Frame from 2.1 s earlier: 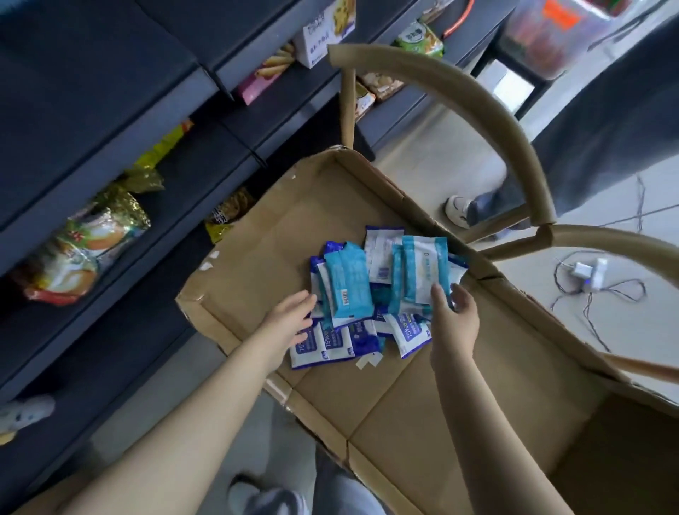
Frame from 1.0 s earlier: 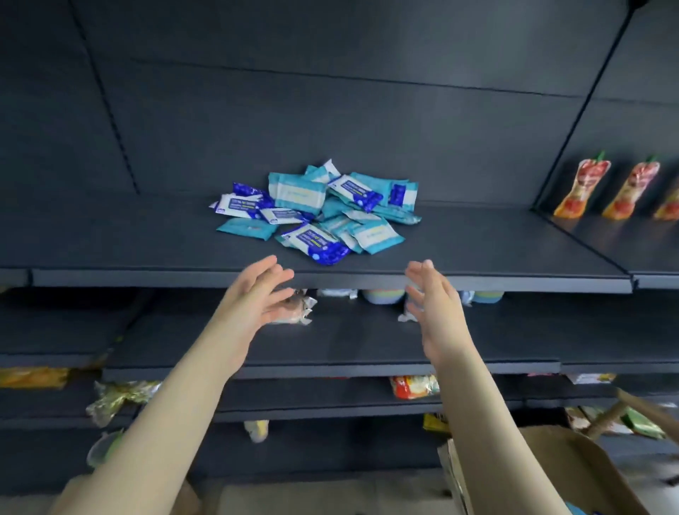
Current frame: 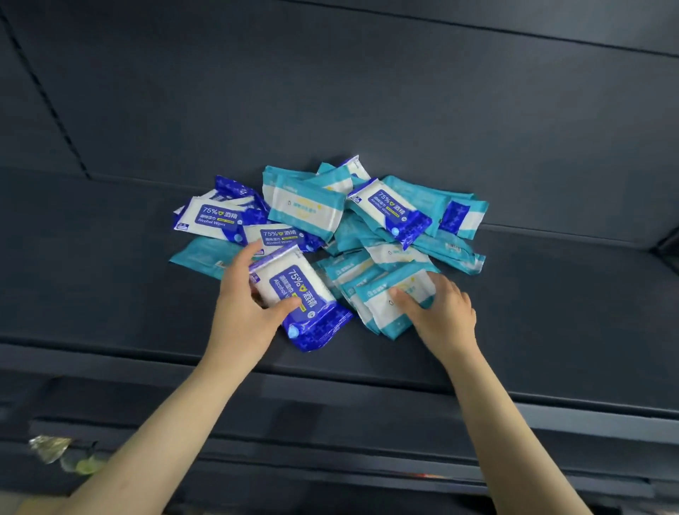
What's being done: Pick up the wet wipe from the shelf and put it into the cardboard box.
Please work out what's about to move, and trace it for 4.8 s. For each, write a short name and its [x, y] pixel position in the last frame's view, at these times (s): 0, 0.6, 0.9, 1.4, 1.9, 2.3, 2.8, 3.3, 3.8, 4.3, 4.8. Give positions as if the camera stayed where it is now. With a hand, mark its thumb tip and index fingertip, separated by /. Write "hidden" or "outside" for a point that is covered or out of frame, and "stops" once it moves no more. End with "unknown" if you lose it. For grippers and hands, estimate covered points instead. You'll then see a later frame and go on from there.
blue alcohol wipe packs stacked on teal packs: [295, 291] [229, 270] [231, 289] [215, 280] [288, 261] [287, 282] [284, 272] [266, 261] [259, 253] [247, 252] outside
bunch of teal wet wipe packs: [396, 298] [378, 297] [344, 302] [374, 300] [391, 289] [425, 277] [402, 267] [394, 269] [382, 278] [422, 331] outside
left hand: [298, 302]/[267, 243] [230, 250]/[243, 223] [230, 267]/[241, 243] [215, 275]/[224, 247] [289, 254]/[295, 248] [293, 272]/[301, 259] [295, 266]/[299, 248] [276, 261]/[287, 241] [281, 246]/[283, 218] [272, 245]/[289, 237] [440, 445]/[447, 423]
right hand: [393, 287]/[424, 274] [372, 287]/[409, 274] [347, 294]/[381, 264] [378, 293]/[411, 274] [397, 285]/[405, 278] [433, 266]/[428, 261] [406, 256]/[410, 255] [400, 261]/[410, 257] [394, 271]/[407, 265] [460, 325]/[455, 305] outside

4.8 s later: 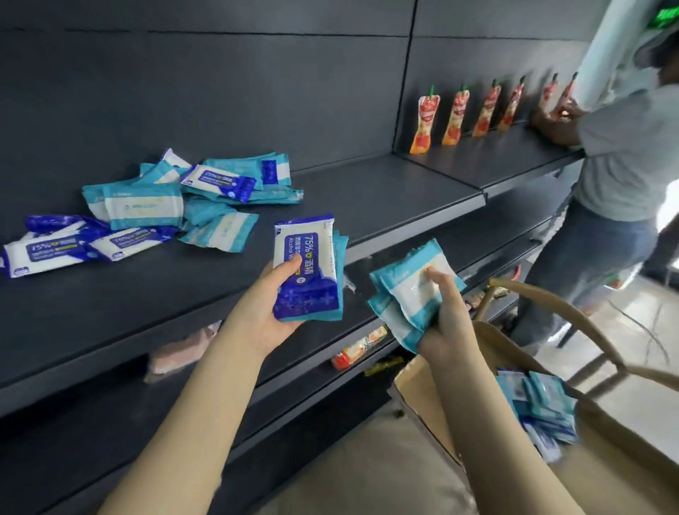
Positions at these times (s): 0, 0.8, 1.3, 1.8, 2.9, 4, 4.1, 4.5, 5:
blue alcohol wipe packs stacked on teal packs: [307, 268] [456, 351] [474, 404] [481, 424] [429, 406] stops
bunch of teal wet wipe packs: [415, 291] [551, 377] [568, 412] [540, 392] [544, 397] stops
teal and white wet wipe packs: [143, 206] [143, 206] [143, 206] [143, 206] [143, 206] [143, 206] [143, 206] [152, 209] [108, 184]
left hand: [305, 258]/[307, 253] [475, 331]/[472, 336] [499, 378]/[486, 382] [499, 398]/[479, 398] [368, 327]/[366, 328] [152, 188]/[142, 183] [153, 192]/[137, 177] [151, 216]/[132, 191] [107, 182]/[97, 183]
right hand: [420, 269]/[408, 271] [553, 368]/[536, 370] [571, 400]/[568, 407] [531, 386]/[537, 389] [457, 317]/[445, 318] [246, 183]/[250, 181] [240, 187]/[251, 181] [229, 189]/[246, 189] [200, 196]/[222, 184]

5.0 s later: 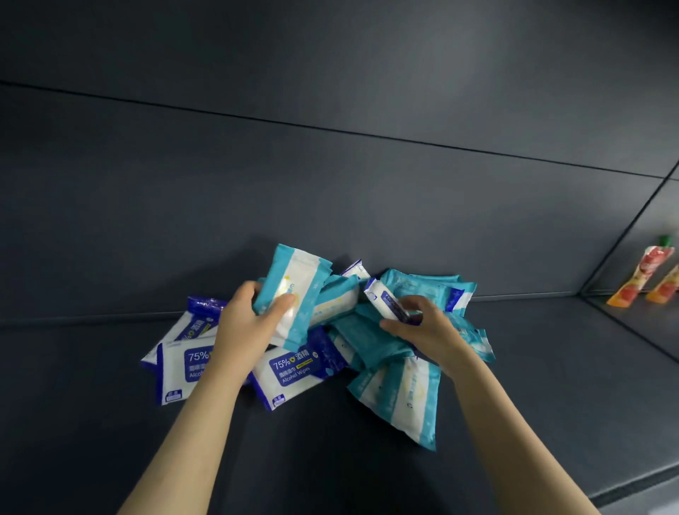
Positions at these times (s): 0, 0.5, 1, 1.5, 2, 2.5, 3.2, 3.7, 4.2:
teal and white wet wipe packs: [292, 296] [287, 290] [290, 289] [291, 292] [314, 286] [596, 465] outside outside outside
white and blue wipe pack with a teal pack: [388, 304] [406, 306] [423, 295] [414, 305] [458, 306] outside outside outside outside
left hand: [292, 294]/[278, 289] [288, 286]/[276, 286] [289, 284]/[278, 282] [291, 285]/[282, 285] [318, 282]/[319, 277] [603, 467]/[589, 433] outside outside outside
right hand: [376, 324]/[396, 306] [403, 303]/[405, 302] [419, 283]/[425, 289] [403, 297]/[412, 276] [456, 289]/[459, 283] outside outside outside outside

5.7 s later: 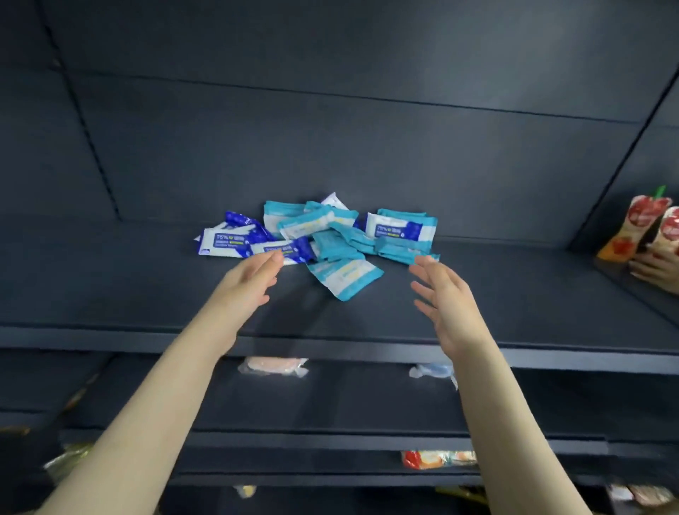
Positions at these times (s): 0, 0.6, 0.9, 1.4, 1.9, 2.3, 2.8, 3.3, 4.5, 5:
bunch of blue and white alcohol wipe packs: [282, 251] [282, 251] [286, 253] [280, 252] [237, 247] [239, 254] [238, 262] [237, 252] [305, 267] [500, 477]
bunch of teal wet wipe packs: [403, 251] [403, 251] [399, 257] [402, 269] [399, 271] [383, 268] [346, 275] [323, 265] [401, 291] outside
left hand: [278, 250]/[280, 249] [280, 248]/[277, 239] [282, 252]/[276, 242] [279, 259]/[272, 235] [233, 250]/[230, 239] [228, 251]/[229, 237] [234, 251]/[230, 242] [232, 243]/[229, 224] [299, 246]/[302, 247] [495, 450]/[498, 457]
right hand: [422, 259]/[415, 256] [393, 235]/[394, 235] [395, 251]/[406, 244] [389, 266]/[405, 253] [391, 262]/[414, 251] [385, 258]/[383, 265] [350, 261]/[357, 275] [322, 258]/[337, 257] [412, 286]/[421, 276] outside

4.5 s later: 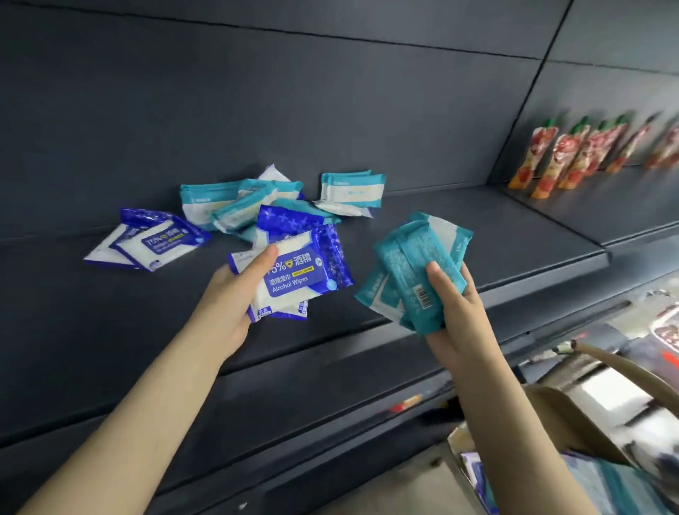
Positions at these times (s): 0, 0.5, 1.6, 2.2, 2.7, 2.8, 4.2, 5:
bunch of blue and white alcohol wipe packs: [291, 271] [529, 418] [528, 470] [523, 471] stops
bunch of teal wet wipe packs: [418, 274] [655, 470] [615, 501] [593, 485] [575, 467] stops
bunch of blue and white alcohol wipe packs: [151, 241] [151, 241] [151, 241] [151, 241] [151, 241] [151, 241] [166, 244] [166, 263]
bunch of teal wet wipe packs: [294, 222] [294, 222] [294, 222] [294, 222] [294, 222] [294, 222] [294, 222] [278, 257]
left hand: [277, 247]/[279, 246] [527, 398]/[527, 402] [523, 466]/[518, 462] [509, 451]/[495, 461] [457, 417]/[460, 418] [438, 414]/[445, 413] [175, 234]/[128, 221] [141, 244]/[125, 270]
right hand: [429, 266]/[426, 250] outside/[664, 454] [627, 477]/[640, 487] [601, 454]/[602, 454] [563, 428]/[551, 421] [549, 416]/[536, 408] [306, 214]/[300, 207] [271, 243]/[262, 225]

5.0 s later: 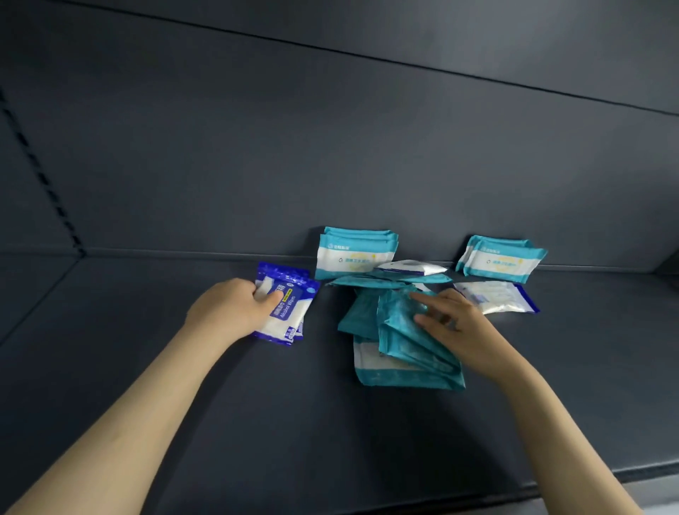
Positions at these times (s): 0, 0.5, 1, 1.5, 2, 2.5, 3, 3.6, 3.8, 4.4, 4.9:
bunch of blue and white alcohol wipe packs: [284, 303] [285, 297] [272, 274] [318, 287] [584, 409] outside outside outside outside outside hidden
bunch of teal wet wipe packs: [414, 331] [414, 352] [425, 384] [491, 360] outside outside outside outside outside outside outside
left hand: [276, 288]/[254, 313] [285, 286]/[269, 271] [272, 267]/[272, 260] [307, 266]/[312, 265] [544, 380]/[537, 365] outside outside outside outside outside outside
right hand: [416, 318]/[407, 294] [402, 328]/[413, 317] [415, 382]/[414, 349] [497, 340]/[490, 336] outside outside outside outside outside outside outside

